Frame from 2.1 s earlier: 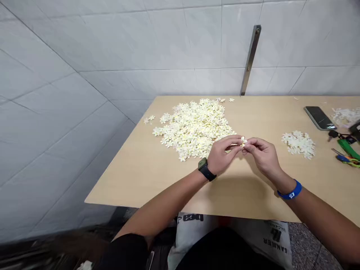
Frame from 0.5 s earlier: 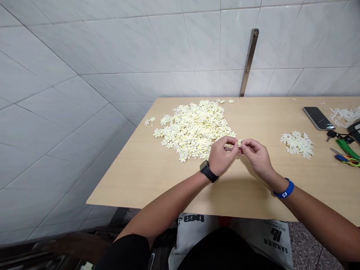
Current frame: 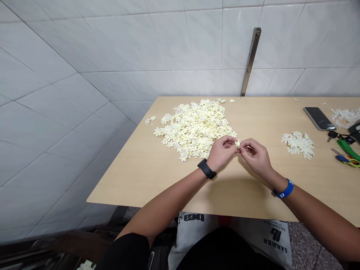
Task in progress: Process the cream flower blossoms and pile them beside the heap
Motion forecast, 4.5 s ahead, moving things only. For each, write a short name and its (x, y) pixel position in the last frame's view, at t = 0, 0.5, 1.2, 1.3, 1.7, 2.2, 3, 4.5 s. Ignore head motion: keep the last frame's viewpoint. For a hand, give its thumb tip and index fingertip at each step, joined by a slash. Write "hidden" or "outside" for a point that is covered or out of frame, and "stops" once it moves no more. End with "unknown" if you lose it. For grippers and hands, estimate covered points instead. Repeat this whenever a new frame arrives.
cream flower blossom: (238, 143) (238, 143) (241, 141) (242, 140) (264, 133) hidden hidden hidden
cream flower blossom: hidden hidden hidden hidden (232, 137) (234, 137) (239, 142) (245, 143)
left hand: (236, 149)/(237, 143) (237, 147)/(237, 142) (233, 143)/(234, 139) (233, 143)/(233, 139) (229, 142)/(231, 139) (232, 142)/(233, 140) (238, 146)/(240, 142) (243, 147)/(247, 141)
right hand: (241, 149)/(240, 150) (240, 147)/(241, 148) (243, 141)/(245, 144) (244, 141)/(247, 144) (267, 132)/(272, 134) (274, 125)/(276, 132) (243, 146)/(239, 145) (247, 145)/(245, 144)

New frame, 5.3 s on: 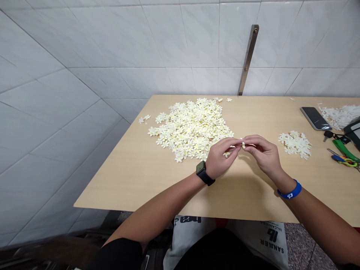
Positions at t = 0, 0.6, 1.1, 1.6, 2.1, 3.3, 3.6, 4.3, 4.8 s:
cream flower blossom: (243, 144) (244, 145) (244, 144) (242, 143) (239, 143) (244, 139) (289, 137) hidden hidden
cream flower blossom: hidden hidden hidden hidden hidden (230, 136) (230, 136) (238, 142) (240, 141)
left hand: (240, 148)/(245, 143) (241, 149)/(246, 143) (240, 149)/(246, 143) (241, 148)/(243, 143) (236, 148)/(238, 143) (229, 138)/(227, 136) (229, 138)/(227, 136) (235, 144)/(237, 142) (238, 147)/(242, 138)
right hand: (244, 147)/(244, 144) (245, 148)/(244, 145) (246, 146)/(245, 144) (244, 146)/(243, 148) (242, 145)/(244, 147) (246, 141)/(250, 143) (291, 136)/(294, 139) (240, 147)/(237, 147) (242, 147)/(239, 141)

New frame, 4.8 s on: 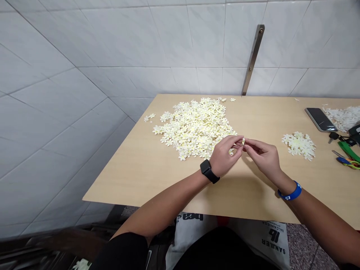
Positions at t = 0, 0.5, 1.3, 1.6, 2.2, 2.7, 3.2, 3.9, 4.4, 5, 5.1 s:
cream flower blossom: (243, 141) (245, 144) (245, 144) (245, 146) stops
left hand: (241, 146)/(245, 138) (242, 147)/(247, 141) (243, 148)/(247, 142) (244, 149)/(248, 144) stops
right hand: (245, 147)/(242, 140) (245, 147)/(244, 142) (245, 148)/(244, 144) (246, 147)/(245, 145) (247, 148)/(246, 146) (246, 148)/(246, 147) (246, 148)/(246, 141) (246, 149)/(245, 149) stops

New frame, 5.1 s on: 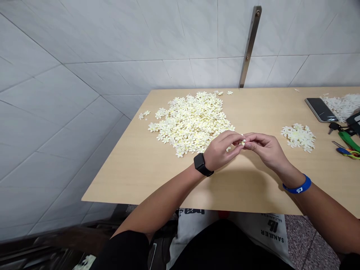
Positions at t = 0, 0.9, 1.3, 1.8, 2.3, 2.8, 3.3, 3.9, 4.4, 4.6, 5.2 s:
cream flower blossom: (243, 142) (241, 140) (240, 138) (244, 135) (302, 133) hidden hidden hidden hidden hidden hidden
cream flower blossom: hidden hidden hidden (236, 136) (237, 136) (240, 139) stops
left hand: (243, 146)/(246, 140) (240, 144)/(242, 138) (237, 141)/(239, 138) (233, 138)/(235, 135) (234, 140)/(236, 137) (238, 142)/(240, 139) (241, 145)/(246, 139) (242, 145)/(246, 139) (242, 146)/(248, 140) (242, 146)/(248, 140) (241, 143)/(245, 139)
right hand: (244, 144)/(243, 144) (244, 142)/(245, 144) (242, 143)/(245, 144) (246, 136)/(248, 140) (301, 131)/(311, 136) (240, 143)/(240, 140) (242, 144)/(243, 144) stops

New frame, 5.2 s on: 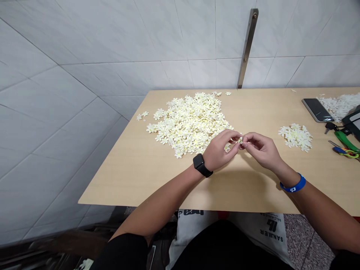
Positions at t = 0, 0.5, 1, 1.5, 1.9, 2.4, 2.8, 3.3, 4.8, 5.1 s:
cream flower blossom: (240, 140) (252, 135) hidden hidden hidden hidden hidden hidden hidden hidden
cream flower blossom: hidden (234, 135) (236, 136) (239, 140) (241, 141) (241, 142) (240, 140) (237, 138) hidden hidden
left hand: (239, 144)/(243, 139) (231, 138)/(233, 133) (233, 139)/(235, 135) (240, 143)/(240, 140) (241, 145)/(243, 141) (241, 146)/(243, 141) (238, 144)/(241, 139) (232, 139)/(234, 134) (239, 144)/(243, 139) (241, 144)/(245, 137)
right hand: (241, 143)/(243, 145) (253, 139)/(258, 140) (295, 119)/(293, 120) (241, 142)/(240, 141) (242, 144)/(243, 143) stops

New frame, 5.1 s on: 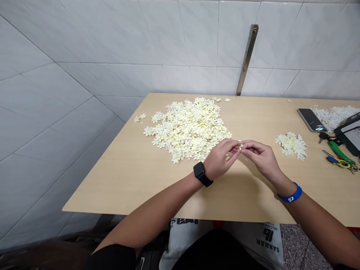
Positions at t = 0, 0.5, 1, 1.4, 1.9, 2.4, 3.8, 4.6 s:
cream flower blossom: hidden hidden hidden hidden hidden hidden (232, 142) (238, 147)
left hand: (240, 152)/(243, 145) (240, 152)/(244, 146) (240, 152)/(244, 146) (240, 152)/(245, 146) (240, 152)/(244, 146) (240, 152)/(243, 146) (227, 145)/(231, 141) (238, 150)/(242, 143)
right hand: (241, 150)/(241, 150) (242, 150)/(242, 151) (242, 150)/(242, 151) (242, 151)/(242, 151) (243, 150)/(243, 151) (242, 150)/(242, 150) (274, 139)/(274, 143) (241, 151)/(239, 147)

